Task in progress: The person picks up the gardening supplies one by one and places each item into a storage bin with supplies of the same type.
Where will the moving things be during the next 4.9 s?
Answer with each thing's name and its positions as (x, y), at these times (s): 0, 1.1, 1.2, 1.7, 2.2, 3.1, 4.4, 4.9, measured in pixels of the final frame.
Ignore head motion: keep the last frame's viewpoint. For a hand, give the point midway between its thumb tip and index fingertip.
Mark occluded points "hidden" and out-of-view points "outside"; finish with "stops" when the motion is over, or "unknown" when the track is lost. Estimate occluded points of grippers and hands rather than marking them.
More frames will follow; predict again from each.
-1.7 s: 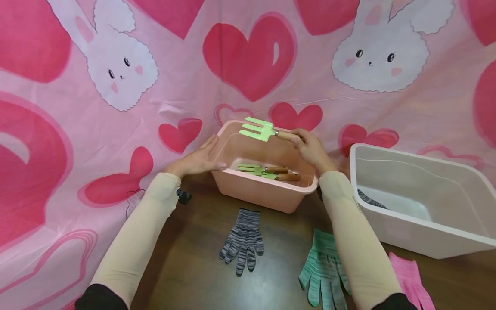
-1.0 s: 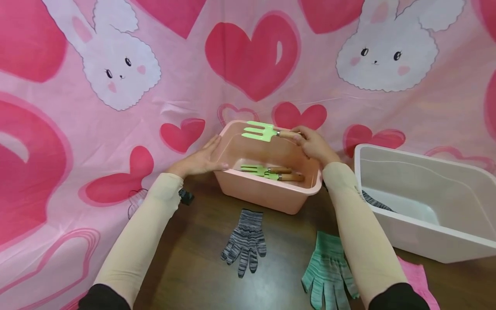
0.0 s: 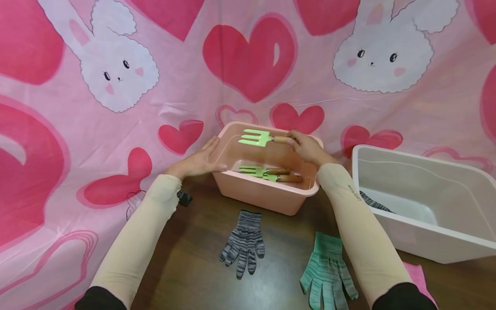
green garden fork with wooden handle: (270, 139) (257, 171) stops
right hand: (286, 140) (295, 136) (297, 137) (295, 153) (309, 176) (346, 226) outside outside

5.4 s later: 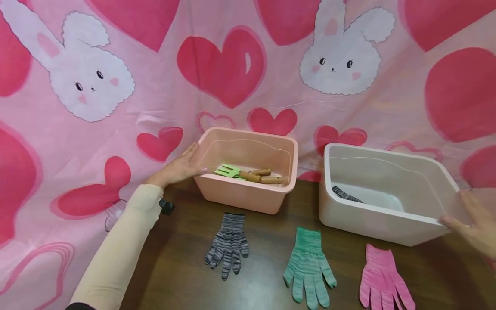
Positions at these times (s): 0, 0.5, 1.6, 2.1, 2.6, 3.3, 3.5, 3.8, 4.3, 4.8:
gray striped glove: (229, 244) (229, 244) (229, 244) (230, 243) (229, 245) (236, 241) (237, 241) (244, 242) (258, 235) (283, 238)
left hand: (201, 156) (194, 158) (220, 220) (227, 226) (230, 222) (235, 220) (238, 221) (243, 222) (258, 216) (282, 218)

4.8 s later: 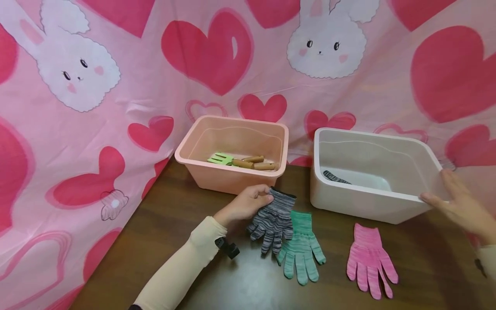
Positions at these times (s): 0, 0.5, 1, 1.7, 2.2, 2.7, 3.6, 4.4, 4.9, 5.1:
gray striped glove: (274, 220) (300, 198) (324, 174) (333, 163) (339, 146) (345, 151) (329, 173) stops
left hand: (272, 201) (297, 177) (320, 153) (328, 141) (330, 125) (336, 132) (325, 172) (293, 230) (300, 231) (299, 231)

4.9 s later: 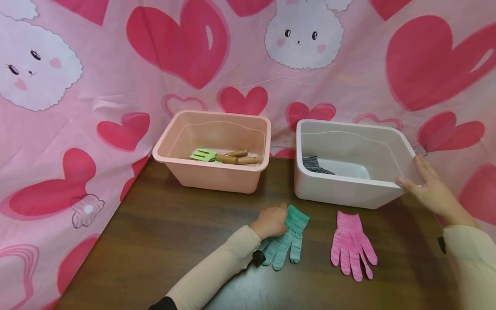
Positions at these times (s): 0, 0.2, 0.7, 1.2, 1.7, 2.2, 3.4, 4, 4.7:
green glove: (286, 236) (285, 235) (284, 235) (289, 234) (296, 224) (304, 210) (309, 169) (317, 152) (321, 132)
left hand: (285, 223) (284, 223) (293, 225) (295, 221) (302, 211) (306, 198) (309, 152) (313, 129) (317, 115)

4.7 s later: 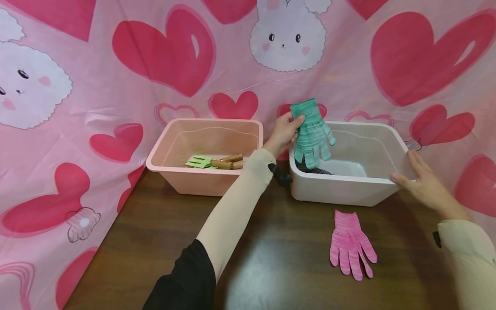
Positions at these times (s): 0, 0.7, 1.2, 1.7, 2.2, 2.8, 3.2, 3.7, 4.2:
green glove: (312, 133) (301, 159) stops
pink glove: (350, 242) (350, 242) (350, 242) (350, 242) (350, 242) (344, 243) (345, 246) (341, 249) (328, 240)
left hand: (307, 116) (301, 124) (318, 163) (326, 208) (342, 234) (332, 233) (337, 231) (335, 235) (325, 231)

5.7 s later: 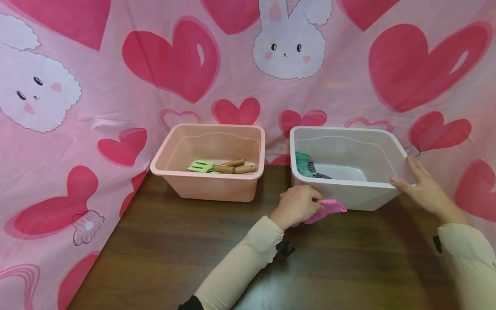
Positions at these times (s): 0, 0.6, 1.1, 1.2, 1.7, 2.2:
pink glove: (325, 209) (325, 191) (317, 167) (316, 163) (316, 150) (314, 144)
left hand: (326, 206) (324, 183) (314, 153) (313, 149) (312, 134) (312, 131)

